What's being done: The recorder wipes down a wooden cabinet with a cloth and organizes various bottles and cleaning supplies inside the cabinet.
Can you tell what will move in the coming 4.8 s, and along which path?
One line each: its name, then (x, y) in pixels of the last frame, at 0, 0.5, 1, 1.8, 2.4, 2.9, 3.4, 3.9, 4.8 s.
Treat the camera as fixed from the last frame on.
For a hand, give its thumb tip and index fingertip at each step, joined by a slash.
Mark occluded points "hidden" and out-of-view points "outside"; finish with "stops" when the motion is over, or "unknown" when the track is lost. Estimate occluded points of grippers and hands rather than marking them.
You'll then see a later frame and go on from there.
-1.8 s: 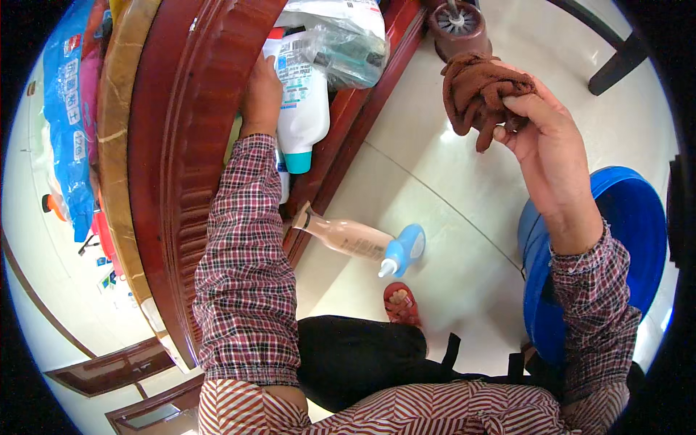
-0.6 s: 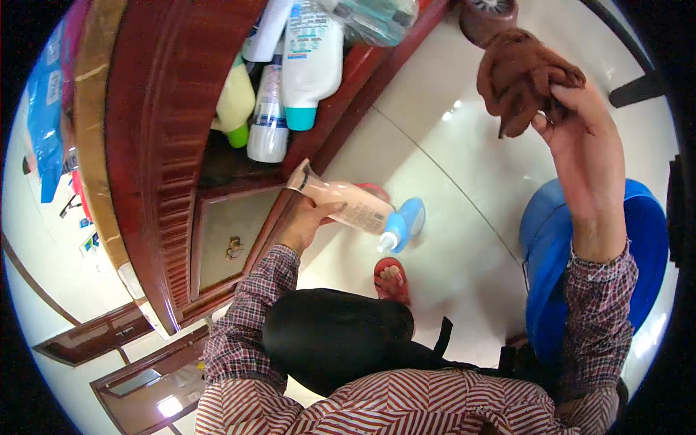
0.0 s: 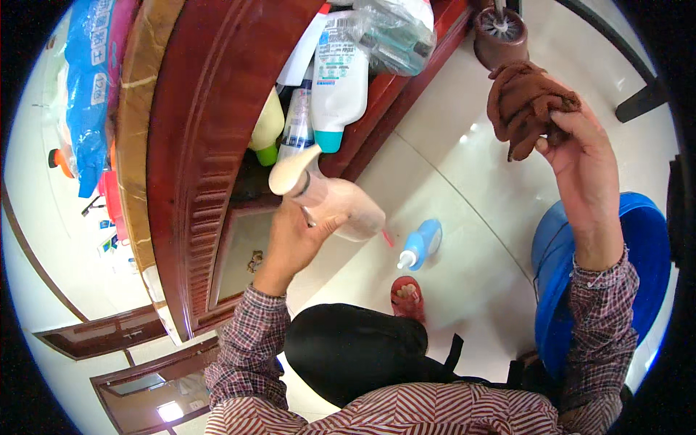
brown cleaning cloth: (525, 107) (525, 106) (524, 108) (508, 116) (384, 121) (361, 140) (370, 128) (369, 124) (368, 98)
peach pump bottle: (337, 203) (358, 143) (305, 97) (297, 88) (306, 87) (300, 87) (307, 84) (310, 71) (315, 57)
left hand: (347, 217)/(326, 190) (306, 137)/(321, 128) (263, 121)/(282, 110) (260, 113)/(275, 100) (269, 118)/(284, 101) (267, 118)/(283, 99) (267, 118)/(295, 104) (277, 106)/(312, 110) (293, 84)/(330, 81)
right hand: (562, 110)/(541, 82) (556, 108)/(537, 81) (555, 112)/(537, 82) (545, 101)/(520, 85) (360, 94)/(377, 94) (341, 100)/(363, 98) (344, 90)/(356, 100) (350, 82)/(366, 96) (334, 47)/(351, 57)

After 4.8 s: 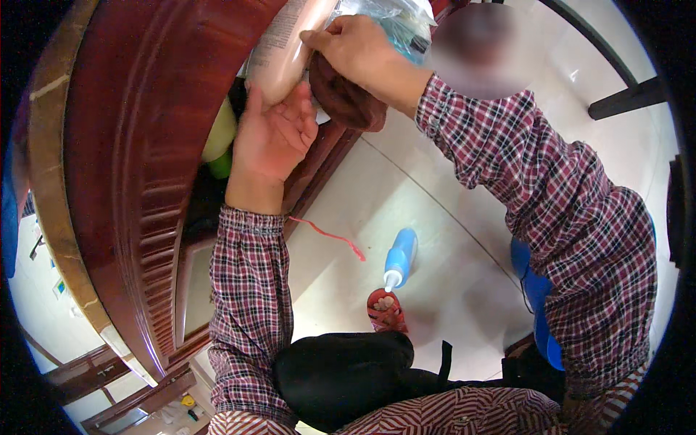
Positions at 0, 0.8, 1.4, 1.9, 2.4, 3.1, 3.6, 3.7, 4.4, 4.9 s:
brown cleaning cloth: (344, 98) (348, 67) (466, 99) (561, 163) (595, 176) (578, 173) (570, 174) (568, 175) (566, 180) (482, 205)
peach pump bottle: (285, 46) (279, 34) (306, 53) stops
small blue bottle with white nozzle: (400, 258) (400, 258) (400, 258) (406, 261) (332, 158) (222, 119) (207, 163) (215, 161) (214, 169) (214, 169)
left hand: (252, 81)/(297, 77) (254, 50)/(295, 48) (349, 230)/(361, 184) (409, 285)/(412, 240) (335, 185)/(342, 112) (245, 126)/(198, 111) (190, 137)/(174, 124) (192, 145)/(181, 131) (317, 193)/(293, 163) (476, 175)/(489, 174)
right hand: (308, 35)/(325, 48) (304, 3)/(322, 19) (430, 6)/(438, 45) (566, 90)/(554, 107) (616, 116)/(597, 119) (583, 114)/(578, 130) (572, 117)/(571, 133) (571, 118)/(570, 134) (576, 123)/(567, 138) (509, 227)/(484, 196)

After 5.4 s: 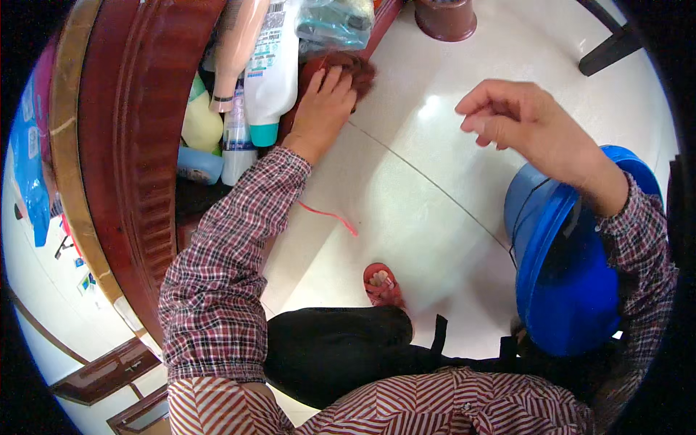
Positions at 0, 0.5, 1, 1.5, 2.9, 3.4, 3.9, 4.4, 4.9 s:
brown cleaning cloth: (343, 74) (347, 118) (389, 110) (392, 48) (376, 14) (381, 38) (372, 30) (378, 19) (373, 24)
left hand: (347, 108)/(356, 92) (335, 146)/(344, 118) (332, 200)/(321, 109) (99, 271)/(96, 264) (107, 256)/(104, 261) (111, 253)/(105, 263) stops
right hand: (477, 125)/(468, 119) (529, 101)/(519, 89) (402, 58)/(389, 60) (405, 23)/(402, 23) outside (382, 15)/(383, 9) (384, 14)/(385, 13) (385, 6)/(389, 4) (369, 16)/(375, 4)

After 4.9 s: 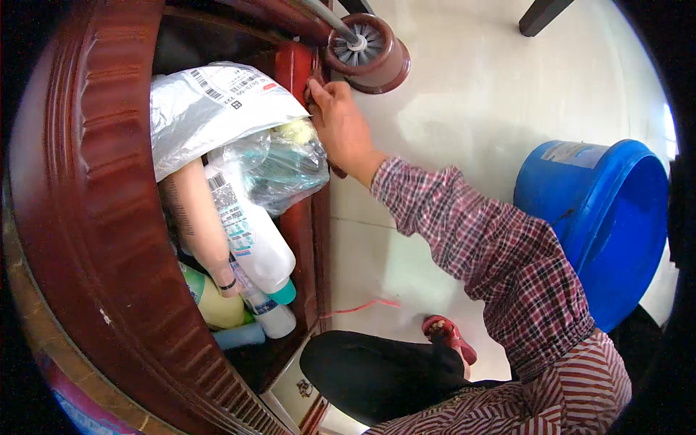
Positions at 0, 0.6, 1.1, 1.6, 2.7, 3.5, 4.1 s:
brown cleaning cloth: (320, 114) (323, 145) (333, 152) (373, 113) (545, 98) (317, 48) (331, 58)
toilet brush in maroon holder: (368, 53) (368, 53) (368, 53) (363, 46) (516, 44) (515, 39) (515, 39)
right hand: (311, 106)/(310, 85) (318, 128)/(313, 97) (328, 129)/(321, 99) (347, 65)/(372, 35) (517, 27)/(521, 35) (325, 27)/(313, 12) (334, 45)/(317, 18)

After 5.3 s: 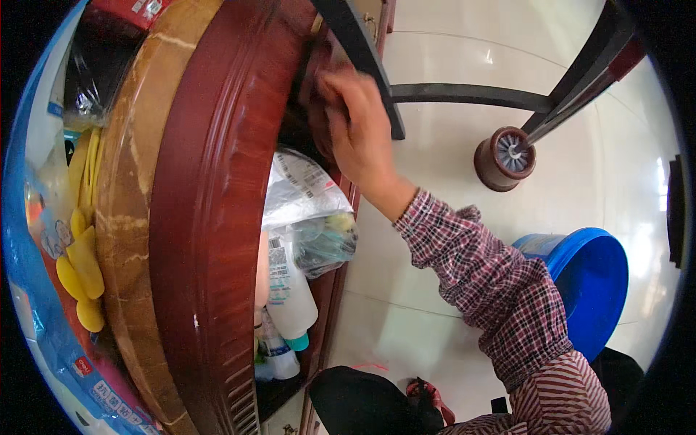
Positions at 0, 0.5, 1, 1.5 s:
brown cleaning cloth: (322, 109) (316, 95) (328, 183) (317, 136)
right hand: (339, 103)/(334, 81) (317, 80)/(314, 66) (335, 172)/(329, 156) (312, 152)/(326, 115)

